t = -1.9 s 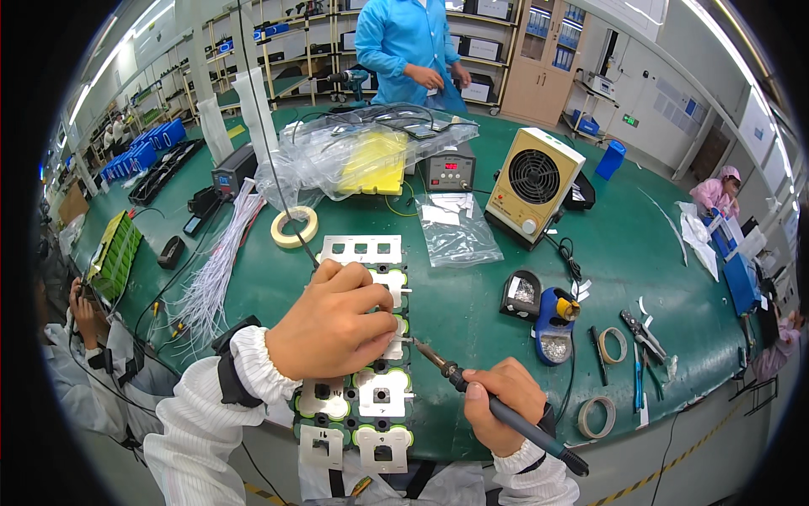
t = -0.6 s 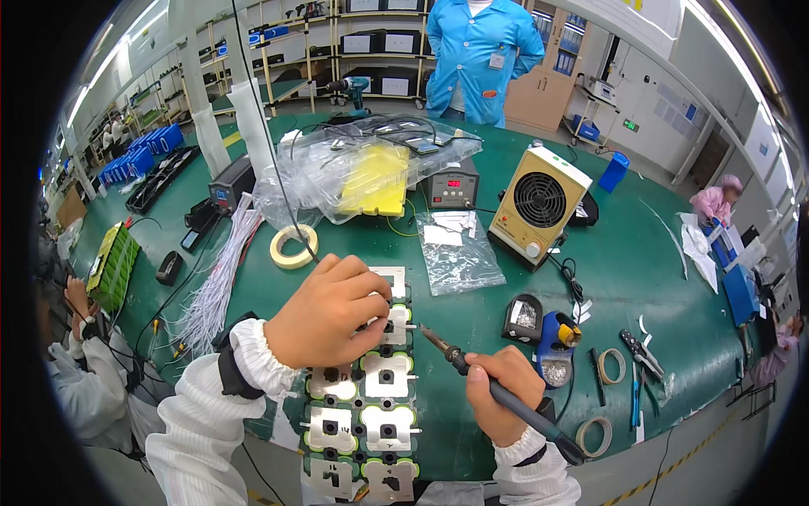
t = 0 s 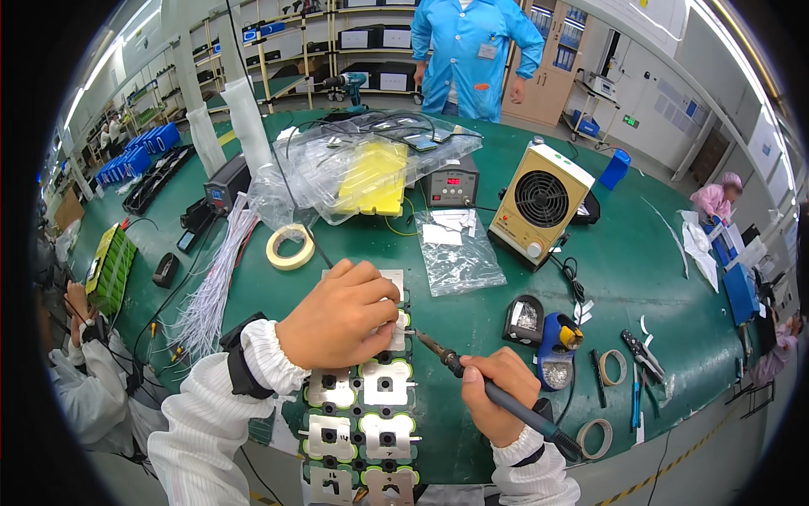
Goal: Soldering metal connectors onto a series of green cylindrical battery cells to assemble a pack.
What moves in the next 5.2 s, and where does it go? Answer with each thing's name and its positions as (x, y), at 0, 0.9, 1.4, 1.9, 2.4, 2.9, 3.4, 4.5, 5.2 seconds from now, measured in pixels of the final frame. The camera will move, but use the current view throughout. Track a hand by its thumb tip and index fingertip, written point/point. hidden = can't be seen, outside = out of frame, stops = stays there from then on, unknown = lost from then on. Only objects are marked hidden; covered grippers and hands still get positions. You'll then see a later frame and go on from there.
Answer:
soldering iron: (497, 395) (495, 394) (495, 394) (498, 393) (494, 338) (442, 327) (437, 330) stops
solder wire in black sleeve: (399, 328) (390, 294) (348, 271) (327, 272) (318, 266) (325, 269) (332, 271) (342, 273) (331, 262)
left hand: (382, 328)/(384, 325) (377, 295)/(378, 289) (334, 281)/(342, 270) (311, 279)/(313, 273) (308, 268)/(305, 264) (318, 272)/(311, 269) (324, 273)/(317, 271) (336, 277)/(331, 273) (323, 268)/(323, 265)
right hand: (466, 370)/(467, 361) (466, 371)/(467, 362) (466, 372)/(466, 363) (473, 371)/(473, 360) (476, 321)/(472, 311) (416, 308)/(416, 298) (412, 312)/(411, 302) stops

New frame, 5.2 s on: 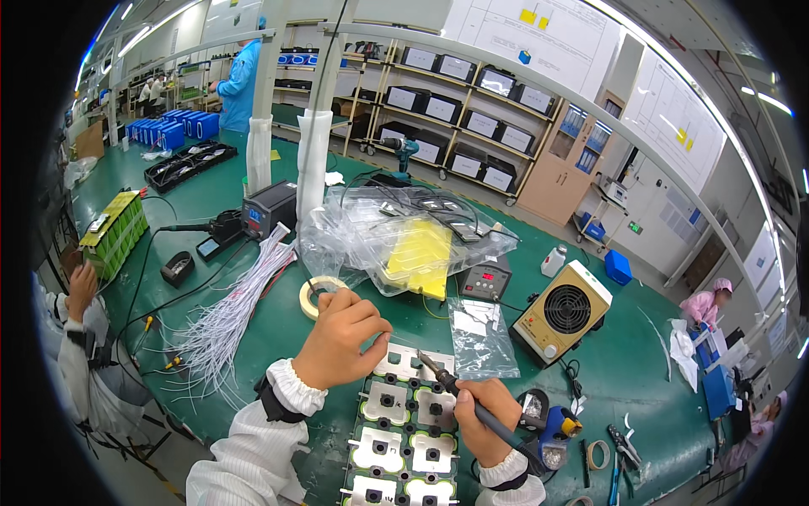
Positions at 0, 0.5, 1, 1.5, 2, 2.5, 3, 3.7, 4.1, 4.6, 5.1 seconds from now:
soldering iron: (480, 412) (489, 412) (478, 440) (461, 435) (459, 435) (457, 439) (458, 438) (470, 463) (455, 487) stops
solder wire in black sleeve: (392, 334) (392, 322) (321, 383) (332, 387) (335, 389) (338, 388) (344, 388) (325, 427) (332, 432) (333, 431) (338, 431)
left hand: (381, 337)/(384, 336) (380, 327)/(380, 322) (305, 383)/(304, 381) (320, 389)/(318, 387) (323, 390)/(321, 388) (327, 389)/(325, 389) (334, 390)/(332, 390) (311, 421)/(308, 420) (319, 431)/(316, 429) (321, 429)/(320, 427) (328, 429)/(328, 427)
right hand: (460, 394)/(462, 387) (468, 393)/(470, 384) (453, 425)/(447, 414) (429, 423)/(425, 414) (431, 420)/(427, 415) (427, 422)/(423, 417) (427, 425)/(424, 416) (448, 448)/(441, 440) (425, 475)/(423, 466) stops

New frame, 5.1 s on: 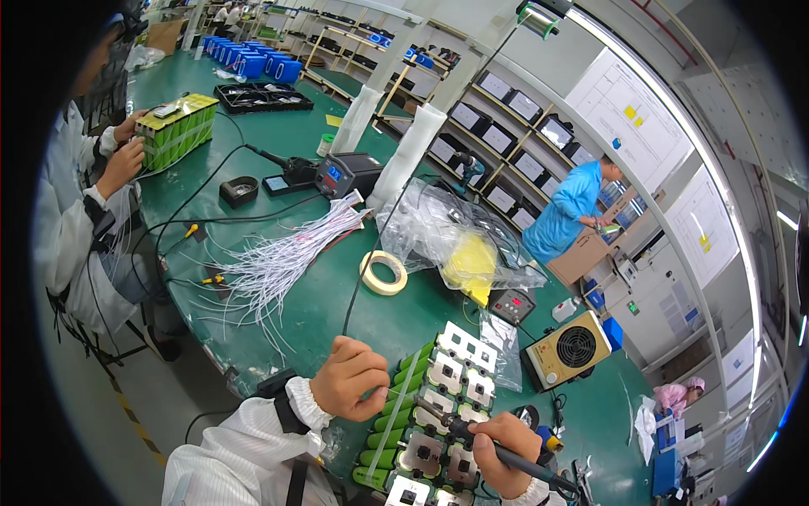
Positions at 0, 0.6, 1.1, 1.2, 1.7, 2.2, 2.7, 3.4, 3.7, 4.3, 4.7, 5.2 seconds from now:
soldering iron: (498, 450) (502, 451) (500, 494) (494, 497) (490, 491) (489, 491) (488, 491) (486, 495) (489, 493) outside outside outside
solder wire in black sleeve: (391, 390) (396, 379) (375, 438) (375, 439) (379, 436) (384, 435) (384, 435) (352, 456) (315, 473) (365, 499) (375, 494) (384, 485)
left hand: (379, 387)/(383, 384) (384, 376)/(384, 378) (359, 435)/(363, 437) (360, 436)/(364, 439) (363, 432)/(368, 436) (369, 432)/(371, 433) (372, 434)/(375, 433) (330, 458)/(338, 461) (305, 475)/(298, 477) (350, 500)/(356, 502) (355, 500)/(362, 504) (363, 496)/(369, 499)
right hand: (474, 437)/(473, 430) (479, 435)/(477, 428) (489, 482)/(482, 476) (477, 486)/(472, 478) (469, 479)/(465, 471) (469, 479)/(466, 471) (469, 481)/(465, 472) (466, 482)/(462, 474) (467, 481)/(465, 473) outside outside outside

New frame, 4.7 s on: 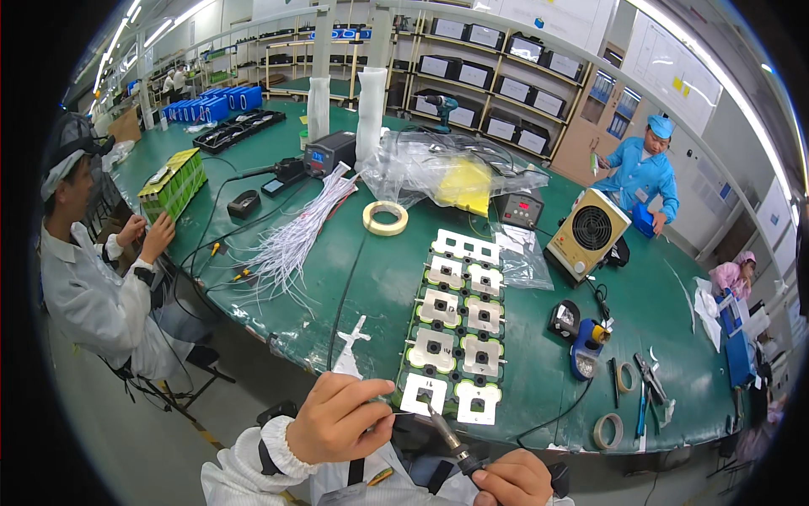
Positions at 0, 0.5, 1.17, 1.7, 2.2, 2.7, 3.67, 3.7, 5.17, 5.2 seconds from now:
soldering iron: (477, 473) (472, 471) (472, 472) (482, 470) (481, 471) (482, 469) (510, 458) (509, 458) (473, 469) (473, 469)
solder wire in black sleeve: (396, 402) (403, 392) (399, 392) (394, 388) (394, 388) (396, 389) (362, 382) (363, 384) (407, 390) (407, 391)
left hand: (380, 414)/(382, 413) (387, 409)/(388, 407) (382, 409)/(385, 407) (377, 405)/(378, 402) (378, 407)/(379, 404) (380, 407)/(380, 404) (347, 386)/(345, 382) (348, 386)/(346, 383) (390, 406)/(395, 404) (391, 406)/(395, 404)
right hand: (481, 483)/(481, 474) (475, 474)/(473, 466) (474, 475)/(472, 466) (478, 475)/(480, 465) (479, 475)/(481, 465) (479, 474)/(482, 465) (510, 465)/(512, 456) (509, 466)/(512, 456) (474, 472)/(474, 465) (474, 472)/(474, 465)

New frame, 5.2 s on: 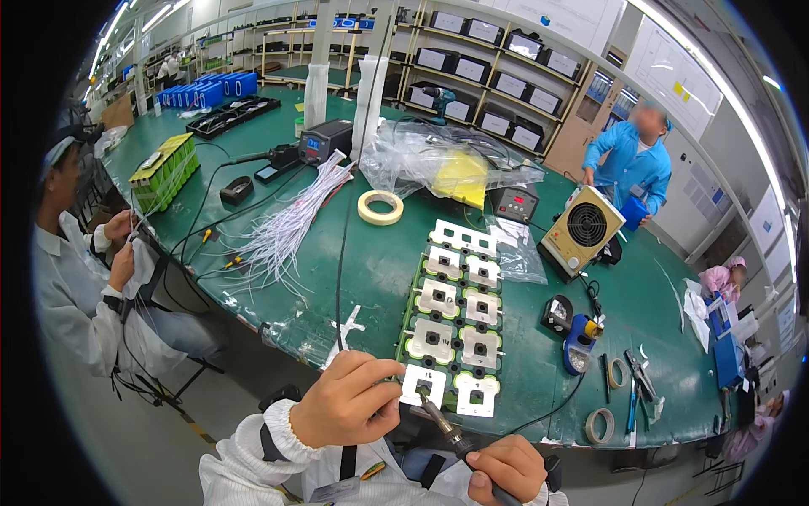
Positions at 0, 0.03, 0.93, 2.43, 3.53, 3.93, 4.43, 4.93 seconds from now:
soldering iron: (474, 462) (474, 462) (474, 461) (474, 464) (566, 439) (580, 359) (590, 334) (602, 353)
solder wire in black sleeve: (406, 382) (406, 382) (406, 383) (408, 385) (359, 347) (363, 325) (349, 322) (340, 313)
left hand: (388, 398)/(393, 396) (388, 398)/(394, 396) (389, 394)/(395, 389) (391, 398)/(394, 396) (346, 350)/(349, 346) (349, 327)/(351, 324) (340, 330)/(341, 324) (336, 317)/(330, 314)
right hand: (475, 465)/(475, 457) (475, 465)/(475, 457) (475, 466)/(476, 456) (477, 466)/(477, 458) (556, 421)/(558, 412) (571, 341)/(573, 335) (584, 348)/(585, 339) (500, 362)/(502, 352)

